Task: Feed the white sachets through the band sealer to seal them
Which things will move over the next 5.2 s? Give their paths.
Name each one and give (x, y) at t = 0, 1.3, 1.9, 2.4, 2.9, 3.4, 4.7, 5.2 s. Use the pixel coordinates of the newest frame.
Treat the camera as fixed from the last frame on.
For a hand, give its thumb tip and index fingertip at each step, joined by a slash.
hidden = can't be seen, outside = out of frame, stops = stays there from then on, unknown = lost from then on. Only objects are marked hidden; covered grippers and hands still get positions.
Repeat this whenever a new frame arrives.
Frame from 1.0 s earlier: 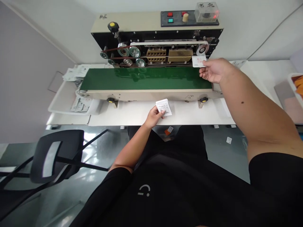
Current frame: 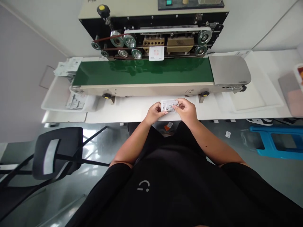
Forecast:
white printed sachet: (170, 105) (195, 51) (127, 47) (127, 47) (127, 47) (127, 47) (127, 47) hidden
white printed sachet: hidden (166, 104) (169, 106) (211, 50) (190, 42) stops
bunch of white sachets: hidden hidden hidden hidden hidden (254, 48) hidden (255, 58)
left hand: (168, 114)/(164, 108) (165, 110)/(160, 111) (166, 111)/(163, 111) (165, 108)/(163, 109) (164, 108)/(163, 109) (166, 106)/(163, 108) stops
right hand: (173, 106)/(174, 103) (206, 58)/(206, 56) (172, 104)/(174, 104) (220, 58)/(215, 52) (207, 60)/(216, 41) unknown

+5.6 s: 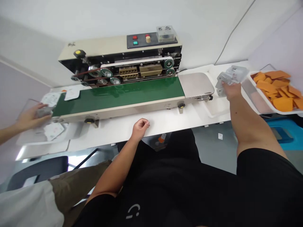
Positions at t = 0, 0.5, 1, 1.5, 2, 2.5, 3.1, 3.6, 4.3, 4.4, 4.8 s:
bunch of white sachets: (231, 78) (240, 70) (218, 99) (158, 122) (153, 122) (143, 120) (143, 119) (142, 119) (141, 120) (140, 120) (143, 122)
white printed sachet: hidden hidden hidden hidden hidden (164, 115) (167, 114) (184, 71) (153, 78) stops
left hand: (149, 122)/(148, 124) (149, 123)/(148, 125) (159, 126)/(157, 118) (159, 122)/(158, 114) (154, 124)/(153, 120) (149, 120)/(144, 116) (148, 120)/(143, 116) (148, 119)/(143, 115) (148, 120)/(143, 115) (148, 120)/(143, 115) (149, 122)/(145, 117)
right hand: (222, 83)/(225, 80) (226, 75)/(232, 69) (197, 105)/(200, 98) (159, 121)/(157, 118) (161, 123)/(155, 114) (163, 116)/(164, 114) (170, 115)/(173, 113) (192, 73)/(189, 74) (162, 102)/(164, 98) (159, 116)/(160, 111) (161, 115)/(163, 116)

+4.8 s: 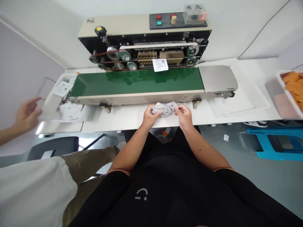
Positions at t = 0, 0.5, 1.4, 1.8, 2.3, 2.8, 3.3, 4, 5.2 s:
white printed sachet: hidden (177, 114) (187, 63) (172, 64) (172, 64) (172, 64) (172, 64) (172, 64) hidden
white printed sachet: hidden hidden hidden hidden hidden (173, 106) (173, 106) (198, 62) (150, 65)
right hand: (175, 107)/(176, 109) (178, 113)/(178, 110) (194, 65)/(193, 64) (178, 105)/(179, 101) (173, 111)/(171, 112) (180, 108)/(179, 110) (179, 109)/(180, 111) (203, 69)/(201, 68) (198, 92)/(199, 94)

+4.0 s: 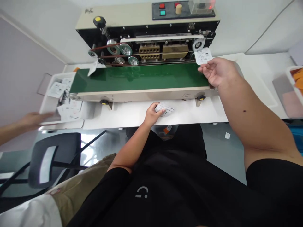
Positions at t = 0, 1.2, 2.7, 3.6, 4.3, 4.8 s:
white printed sachet: (203, 56) (152, 60) (152, 60) hidden hidden hidden
white printed sachet: hidden (203, 79) (157, 60) stops
white printed sachet: hidden hidden (172, 108) (184, 103) (194, 101) (212, 56)
right hand: (209, 64)/(206, 64) (202, 90)/(204, 91) (174, 109)/(174, 112) (183, 111)/(183, 105) (196, 101)/(197, 99) (213, 64)/(218, 64)

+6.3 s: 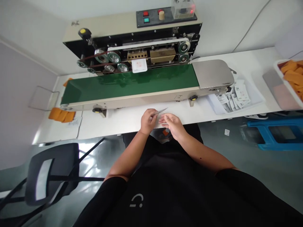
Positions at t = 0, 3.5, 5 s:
bunch of white sachets: hidden (239, 71) (285, 46)
left hand: (157, 114)/(157, 113) (165, 118)/(165, 115) (165, 118)/(166, 114)
right hand: (165, 114)/(163, 117) (231, 75)/(245, 61) (298, 51)/(293, 44)

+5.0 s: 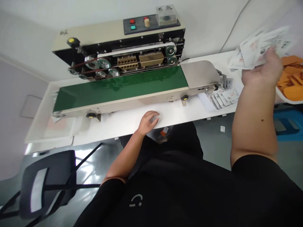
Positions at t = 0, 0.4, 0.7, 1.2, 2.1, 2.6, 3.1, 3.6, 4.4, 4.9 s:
bunch of white sachets: (259, 48) (169, 103) (160, 108) (158, 111) (160, 110) (156, 111) stops
white printed sachet: hidden hidden hidden hidden hidden (163, 109) (175, 84) (180, 60) (152, 67) (152, 67)
left hand: (159, 119)/(159, 116) (164, 114)/(153, 100) (158, 115)/(152, 104) (159, 116)/(154, 106) (161, 118)/(155, 106) (159, 117)/(155, 106) (157, 117)/(153, 107) stops
right hand: (271, 52)/(265, 46) (170, 105)/(179, 90) (160, 112)/(167, 99) (159, 115)/(161, 104) (162, 112)/(166, 108) (165, 110)/(166, 109) (182, 89)/(181, 86) (187, 66)/(187, 61) (168, 113)/(169, 108) (177, 106)/(176, 105)

